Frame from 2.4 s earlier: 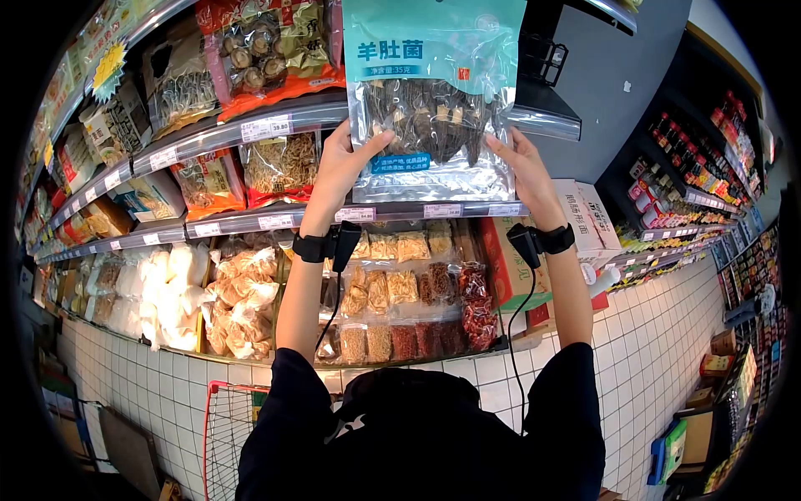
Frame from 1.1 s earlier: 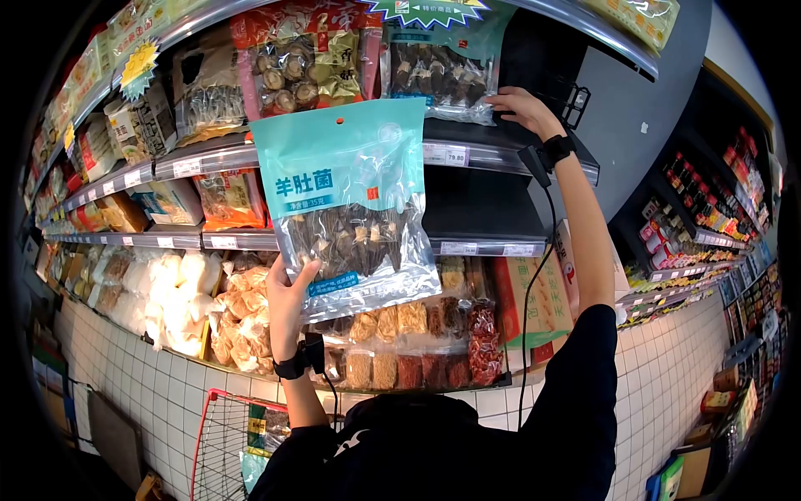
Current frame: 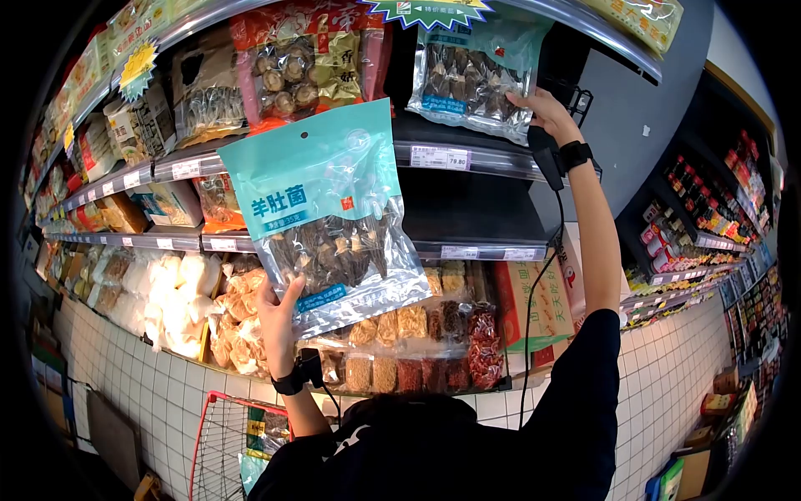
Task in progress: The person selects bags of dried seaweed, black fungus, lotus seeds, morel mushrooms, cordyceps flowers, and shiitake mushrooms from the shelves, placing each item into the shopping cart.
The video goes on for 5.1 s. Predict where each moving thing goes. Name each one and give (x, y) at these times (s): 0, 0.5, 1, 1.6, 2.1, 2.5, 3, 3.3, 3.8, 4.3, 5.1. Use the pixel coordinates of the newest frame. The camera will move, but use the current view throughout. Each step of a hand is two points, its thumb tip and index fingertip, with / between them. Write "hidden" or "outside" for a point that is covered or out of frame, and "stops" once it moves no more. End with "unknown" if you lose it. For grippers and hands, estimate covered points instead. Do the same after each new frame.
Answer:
teal bag of morel mushrooms: (328, 218) (311, 232) (337, 247) (368, 324) (323, 428) (292, 471) (257, 492) outside (258, 499) (261, 482) (296, 486)
teal bag of morel mushrooms: (476, 75) (454, 70) stops
yellow-green bag of lotus seeds: hidden hidden hidden hidden hidden hidden hidden hidden (232, 489) (243, 472) (256, 452)
left hand: (299, 275)/(294, 268) (289, 294)/(282, 287) (311, 307)/(305, 297) (341, 384)/(331, 370) (322, 479)/(311, 467) outside/(294, 500) outside outside outside (267, 498)/(264, 498) outside
right hand: (505, 91)/(511, 87) (482, 85)/(489, 84) (501, 108)/(517, 95) (442, 347)/(436, 322) (392, 432)/(382, 412) (344, 461)/(338, 452) (292, 477)/(292, 470) (269, 477)/(271, 470) (251, 480)/(254, 469) (248, 459)/(253, 453) (273, 459)/(275, 455)

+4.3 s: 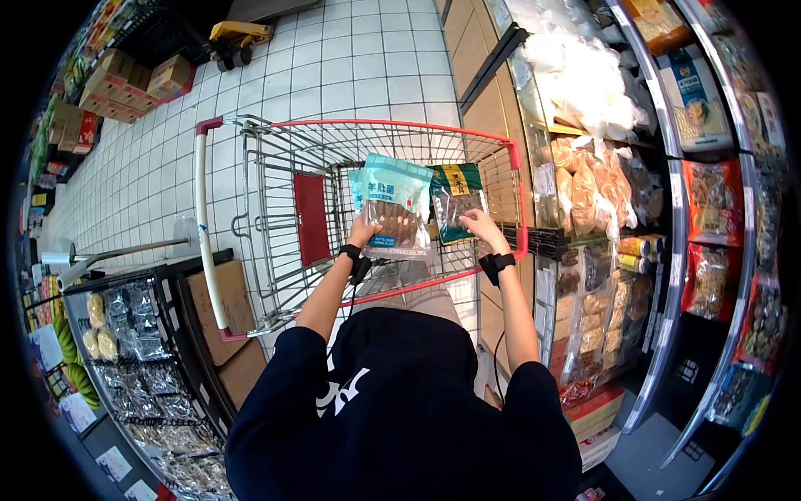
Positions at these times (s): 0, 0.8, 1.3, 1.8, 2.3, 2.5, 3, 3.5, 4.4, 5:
teal bag of morel mushrooms: (397, 207) (374, 223) (369, 219) (370, 208) (365, 210) (369, 205) (366, 203) (355, 205) (355, 125) (355, 125)
dark green bag of black fungus: (459, 200) (459, 200) (459, 200) (459, 200) (459, 200) (456, 197) (456, 196) (404, 195) (403, 127) (403, 127)
left hand: (380, 222)/(375, 214) (348, 245)/(335, 242) (360, 233)/(346, 234) (390, 219)/(377, 210) (394, 224)/(381, 209) (404, 217)/(396, 198) (405, 214)/(406, 212) (365, 206)/(374, 216) (406, 297)/(415, 274) (392, 268)/(405, 257)
right hand: (459, 213)/(463, 214) (419, 205)/(422, 205) (401, 202)/(406, 202) (437, 190)/(440, 183) (419, 210)/(418, 206) (428, 208)/(435, 208) (436, 200)/(437, 204) (374, 210)/(378, 214) (463, 279)/(471, 263) (475, 247)/(470, 245)

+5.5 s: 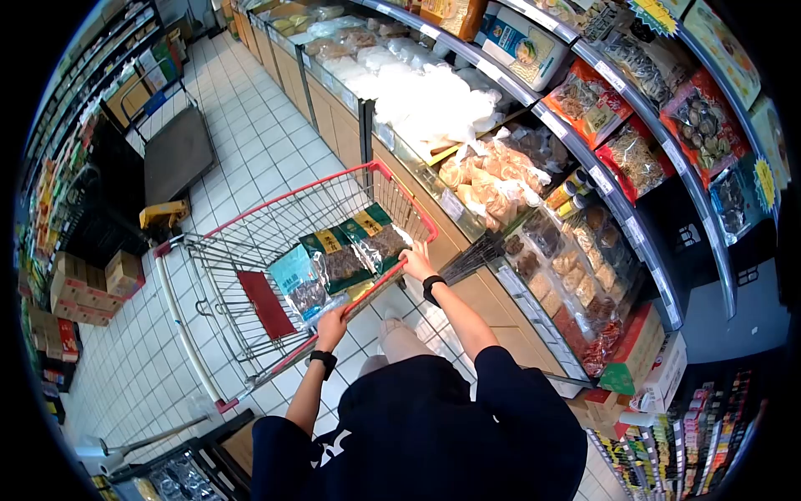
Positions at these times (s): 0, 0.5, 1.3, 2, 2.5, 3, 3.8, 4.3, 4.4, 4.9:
shopping cart with red trim: (300, 278) (292, 254) (293, 231) (318, 214) (318, 214) (313, 215) (421, 142) stops
red bag of cordyceps flowers: (635, 159) (635, 159) (635, 159) (635, 159) (633, 164) (633, 164) (633, 166) (639, 172) (640, 175) (639, 188)
left hand: (347, 312)/(348, 304) (329, 295)/(329, 289) (327, 273)/(325, 273) (343, 266)/(334, 266) (341, 267)/(332, 267) (344, 267)/(330, 262) (573, 159)/(572, 155) (582, 162)/(584, 162) stops
right hand: (404, 262)/(399, 255) (399, 251)/(409, 230) (502, 203)/(497, 197) (633, 198)/(643, 202) (636, 184)/(645, 194) (635, 183)/(647, 198) (635, 180)/(640, 187) (644, 189)/(647, 190) (644, 192)/(648, 192) (636, 215)/(637, 215)

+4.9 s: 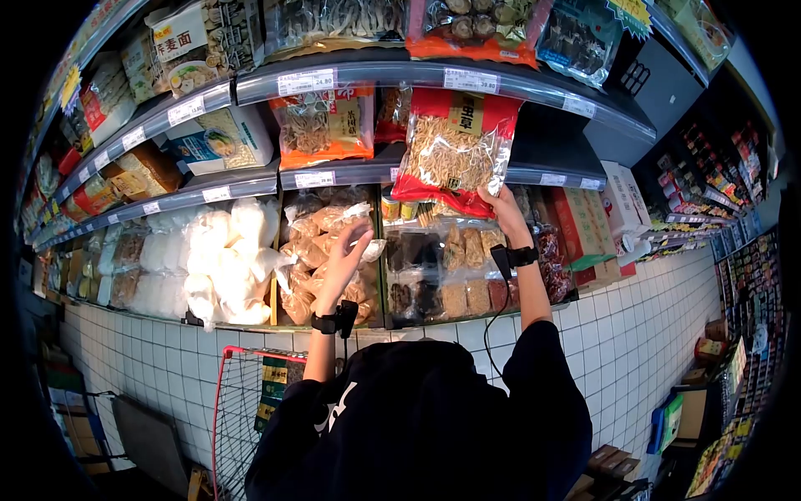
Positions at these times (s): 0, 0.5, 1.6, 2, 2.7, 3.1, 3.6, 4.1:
red bag of cordyceps flowers: (456, 150) (415, 193) (263, 317) (255, 381) (257, 417) (275, 401) (281, 381) (281, 380)
left hand: (369, 232)/(369, 218) (390, 246)/(378, 224) (280, 368)/(266, 359) (280, 422)/(267, 415) (273, 438)/(269, 435) (283, 416)/(282, 415) (291, 398)/(288, 396) (276, 411)/(273, 408)
right hand: (479, 185)/(479, 175) (454, 233)/(456, 228) (317, 319)/(306, 310) (292, 370)/(284, 365) (287, 380)/(281, 376) (301, 370)/(296, 368) (304, 357)/(300, 354) (304, 347)/(299, 345)

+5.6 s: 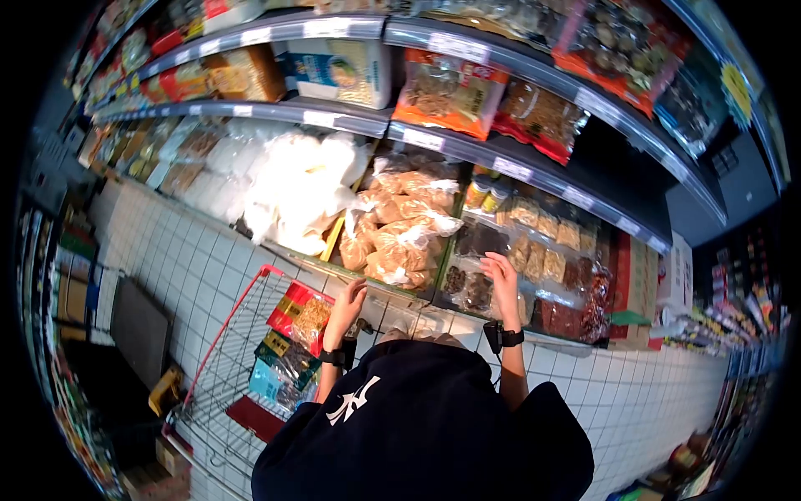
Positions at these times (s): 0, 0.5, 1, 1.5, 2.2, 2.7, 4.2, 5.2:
red bag of cordyceps flowers: (541, 120) (541, 120) (541, 120) (543, 121) (543, 125) (569, 150) (545, 215) (522, 218)
left hand: (365, 286)/(365, 277) (391, 279)/(392, 268) (401, 264)/(404, 256) (427, 247)/(430, 241) (447, 248)/(449, 240) (476, 229)/(478, 220) (510, 242)/(502, 233) (490, 250)/(481, 239)
right hand: (494, 258)/(487, 251) (519, 277)/(516, 270) (554, 231)/(557, 221) (565, 148)/(581, 147) (564, 131)/(566, 126) (586, 171)/(585, 164) (556, 260)/(565, 238) (536, 262)/(546, 238)

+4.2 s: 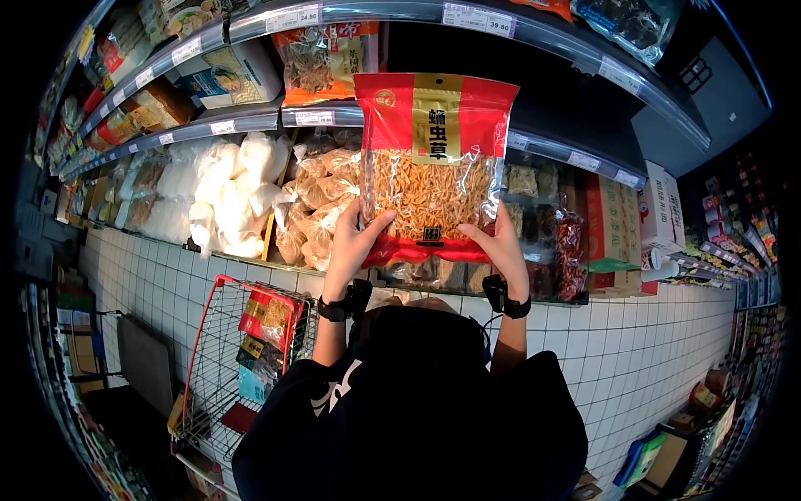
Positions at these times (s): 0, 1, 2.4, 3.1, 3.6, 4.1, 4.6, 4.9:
red bag of cordyceps flowers: (433, 169) (403, 180) (371, 186) (255, 261) (212, 339) (215, 357) (234, 371) (247, 345)
left hand: (392, 212)/(386, 202) (368, 226)/(361, 214) (355, 237)/(339, 218) (261, 309)/(248, 296) (226, 372)/(219, 365) (226, 385)/(221, 379) (237, 389)/(236, 387) (249, 361)/(251, 360)
right hand: (462, 222)/(477, 192) (434, 229)/(449, 196) (410, 227)/(422, 199) (300, 279)/(297, 254) (241, 342)/(234, 317) (244, 343)/(239, 319) (266, 333)/(263, 313) (276, 335)/(274, 316)

